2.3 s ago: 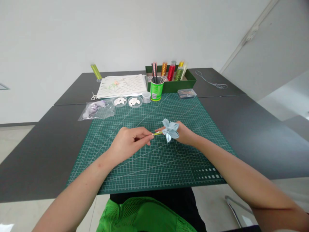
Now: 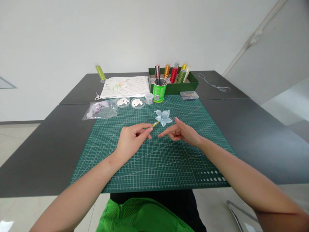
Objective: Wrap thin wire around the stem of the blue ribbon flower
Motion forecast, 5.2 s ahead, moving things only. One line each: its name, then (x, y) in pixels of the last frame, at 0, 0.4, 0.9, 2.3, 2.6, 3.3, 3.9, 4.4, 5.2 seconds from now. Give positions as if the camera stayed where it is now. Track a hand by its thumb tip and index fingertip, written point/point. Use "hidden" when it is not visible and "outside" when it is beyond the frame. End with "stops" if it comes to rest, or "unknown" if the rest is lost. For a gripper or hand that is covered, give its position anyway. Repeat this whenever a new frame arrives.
blue ribbon flower with green stem: (162, 119) (161, 118) (160, 118) (174, 137) (161, 117) (169, 140) (177, 150) (172, 131) (161, 119)
left hand: (151, 129)/(153, 128) (153, 129)/(155, 129) (152, 128)/(154, 128) (157, 140)/(159, 142) (148, 126)/(149, 122) (155, 144)/(156, 147) (162, 152)/(161, 156) (156, 137)/(155, 136) (154, 130)/(156, 130)
right hand: (173, 117)/(160, 137) (169, 120)/(166, 115) (162, 143)/(155, 145) (163, 132)/(162, 136) (163, 133)/(163, 139) (170, 142)/(162, 143) (175, 120)/(158, 131) unknown

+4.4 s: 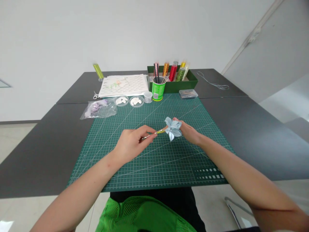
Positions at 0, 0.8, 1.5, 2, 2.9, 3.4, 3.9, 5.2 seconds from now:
blue ribbon flower with green stem: (170, 130) (160, 117) (162, 122) (175, 154) (158, 116) (159, 123) (171, 149) (176, 147)
left hand: (154, 136)/(154, 134) (153, 129)/(155, 129) (154, 133)/(153, 135) (161, 158)/(157, 165) (149, 129)/(147, 134) (150, 133)/(147, 138) (159, 154)/(155, 159) (160, 151)/(157, 155)

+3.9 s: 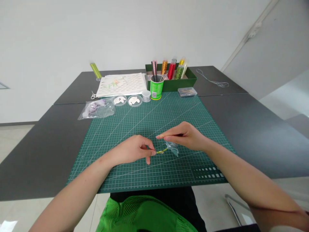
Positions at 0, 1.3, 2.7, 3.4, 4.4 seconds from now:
blue ribbon flower with green stem: (170, 148) (174, 147) (158, 116) (179, 158) (155, 111)
left hand: (157, 153)/(154, 159) (158, 151)/(156, 155) (150, 129)/(152, 129) (163, 161)/(161, 167) (148, 125)/(147, 125)
right hand: (163, 141)/(156, 139) (161, 141)/(157, 143) (162, 142)/(153, 145) (162, 132)/(154, 131) (161, 134)/(156, 136)

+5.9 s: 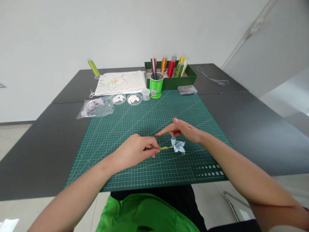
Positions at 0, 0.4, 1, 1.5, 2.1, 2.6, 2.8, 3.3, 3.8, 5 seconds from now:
blue ribbon flower with green stem: (176, 146) (171, 129) (159, 113) (158, 116) (176, 154) (172, 138) (164, 124) (153, 111) (164, 133) (169, 129)
left hand: (159, 151)/(157, 153) (155, 139)/(159, 135) (151, 129)/(154, 129) (150, 129)/(152, 130) (161, 159)/(159, 166) (156, 144)/(154, 150) (149, 133)/(150, 134) (143, 123)/(144, 123) (152, 143)/(152, 147) (153, 137)/(156, 135)
right hand: (171, 119)/(156, 136) (169, 114)/(166, 139) (165, 118)/(159, 120) (162, 143)/(155, 145) (161, 132)/(154, 131) (159, 137)/(160, 140) (158, 135)/(159, 139) (160, 141)/(155, 143) (166, 144)/(155, 146) unknown

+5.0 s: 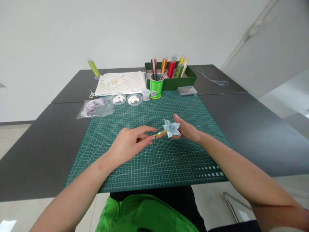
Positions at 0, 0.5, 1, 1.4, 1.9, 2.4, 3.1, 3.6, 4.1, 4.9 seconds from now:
blue ribbon flower with green stem: (169, 130) (160, 116) (162, 119) (162, 118) (163, 118) (159, 114) (171, 142) (177, 156) (170, 130) (155, 114)
left hand: (153, 138)/(156, 136) (152, 131)/(154, 130) (154, 131)/(156, 130) (155, 132)/(156, 129) (155, 129)/(160, 134) (153, 128)/(158, 136) (158, 147)/(155, 152) (162, 158)/(158, 165) (153, 138)/(153, 142) (145, 125)/(146, 124)

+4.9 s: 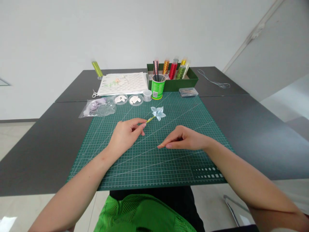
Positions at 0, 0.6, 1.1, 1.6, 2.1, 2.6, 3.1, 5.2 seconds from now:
blue ribbon flower with green stem: (156, 115) (173, 147) (175, 149) (173, 144) (171, 131) (124, 85) (108, 77) (136, 92)
left hand: (146, 125)/(147, 125) (156, 149)/(158, 154) (157, 152)/(156, 157) (156, 149)/(156, 153) (152, 136)/(157, 134) (127, 110)/(131, 106) (115, 106)/(120, 102) (134, 112)/(137, 108)
right hand: (165, 148)/(158, 149) (178, 132)/(159, 134) (170, 127)/(156, 132) (170, 124)/(157, 129) (171, 113)/(168, 136) (180, 122)/(181, 124) (187, 60)/(193, 72) unknown

